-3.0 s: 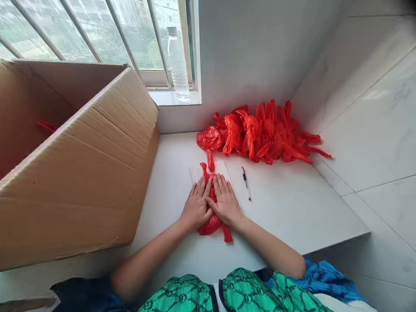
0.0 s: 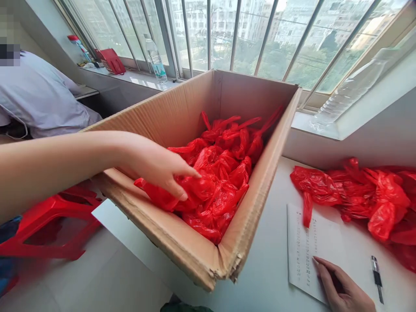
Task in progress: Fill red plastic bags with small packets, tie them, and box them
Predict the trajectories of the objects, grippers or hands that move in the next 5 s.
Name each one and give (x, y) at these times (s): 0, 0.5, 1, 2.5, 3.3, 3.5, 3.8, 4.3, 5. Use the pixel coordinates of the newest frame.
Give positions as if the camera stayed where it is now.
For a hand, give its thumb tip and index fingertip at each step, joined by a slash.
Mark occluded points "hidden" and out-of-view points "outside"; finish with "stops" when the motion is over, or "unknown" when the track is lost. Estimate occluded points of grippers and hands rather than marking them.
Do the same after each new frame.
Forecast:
red plastic bag: (315, 186) (315, 186) (315, 175) (294, 219) (296, 220) (294, 218) (299, 221) (296, 220) (295, 220)
right hand: (319, 270)/(318, 262) (321, 263)/(311, 255) (330, 210)/(321, 201) (367, 245)/(360, 243) (333, 243)/(339, 223) (312, 241)/(321, 219) (329, 239)/(342, 218) unknown

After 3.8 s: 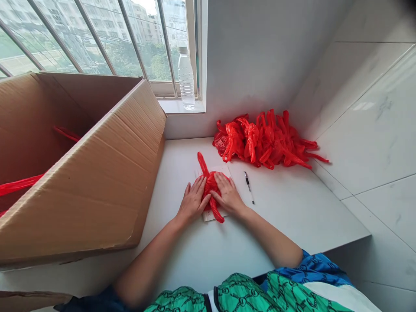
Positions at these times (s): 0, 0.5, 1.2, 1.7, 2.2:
red plastic bag: (212, 187) (212, 188) (212, 188) (214, 190) (204, 184)
left hand: (206, 191)/(204, 174) (210, 195)/(208, 178) (209, 194)/(208, 179) (219, 185)/(205, 178) (206, 174)/(208, 176)

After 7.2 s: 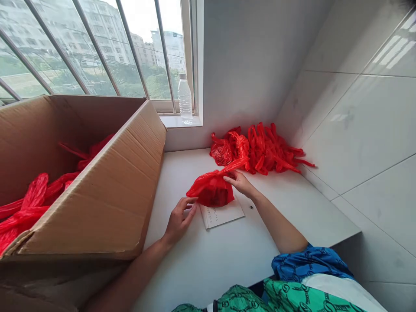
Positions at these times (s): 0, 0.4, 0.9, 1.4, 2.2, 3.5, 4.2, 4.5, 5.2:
red plastic bag: (212, 189) (208, 191) (209, 192) (213, 202) (213, 201) (215, 211) (214, 212) (214, 212) (214, 207)
left hand: (196, 207)/(199, 200) (196, 196)/(188, 185) (192, 191)/(188, 182) (209, 203)/(209, 199) (206, 194)/(208, 187) unknown
right hand: (225, 175)/(222, 173) (219, 197)/(224, 192) (227, 185)/(225, 185) (214, 202)/(215, 197) (224, 186)/(221, 180) (212, 198)/(213, 184) unknown

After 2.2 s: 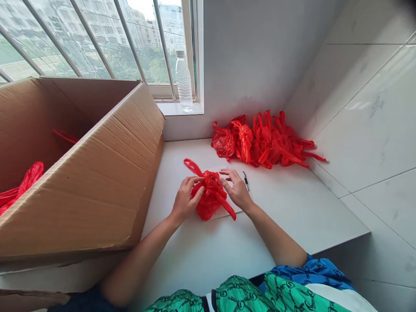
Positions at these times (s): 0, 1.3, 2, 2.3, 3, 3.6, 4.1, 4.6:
red plastic bag: (210, 195) (212, 204) (212, 205) (212, 205) (211, 200) (212, 200) (210, 200) (214, 199)
right hand: (222, 179)/(219, 173) (210, 190)/(212, 176) unknown

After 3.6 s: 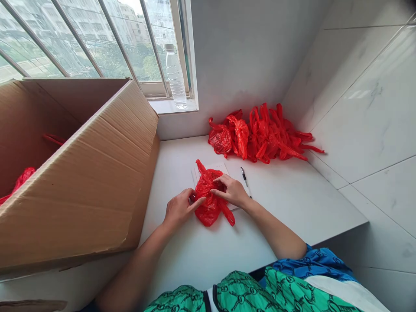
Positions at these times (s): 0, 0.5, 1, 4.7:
left hand: (202, 198)/(196, 201) (189, 188)/(190, 183) (204, 193)/(205, 191) (187, 247)/(193, 246)
right hand: (212, 189)/(214, 185) (220, 179)/(227, 189) (219, 183)/(221, 185) (214, 151)/(213, 147)

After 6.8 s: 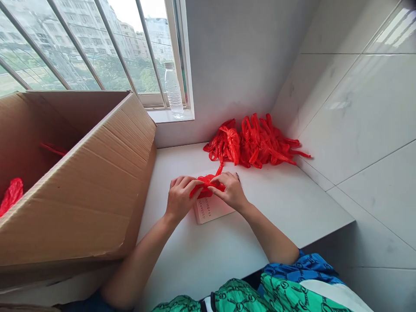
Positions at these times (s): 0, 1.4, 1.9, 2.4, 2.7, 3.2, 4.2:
red plastic bag: (207, 185) (212, 189) (214, 190) (207, 189) (211, 185) (210, 186) (208, 188)
small black-and-white patterned packet: hidden hidden (210, 189) (205, 191) (204, 179) (201, 181) (201, 191)
left hand: (201, 187)/(202, 185) (190, 206)/(196, 211) (201, 193)/(195, 204) (194, 203)/(192, 194) (204, 191)/(203, 182) (200, 186)/(204, 176) (187, 197)/(192, 193)

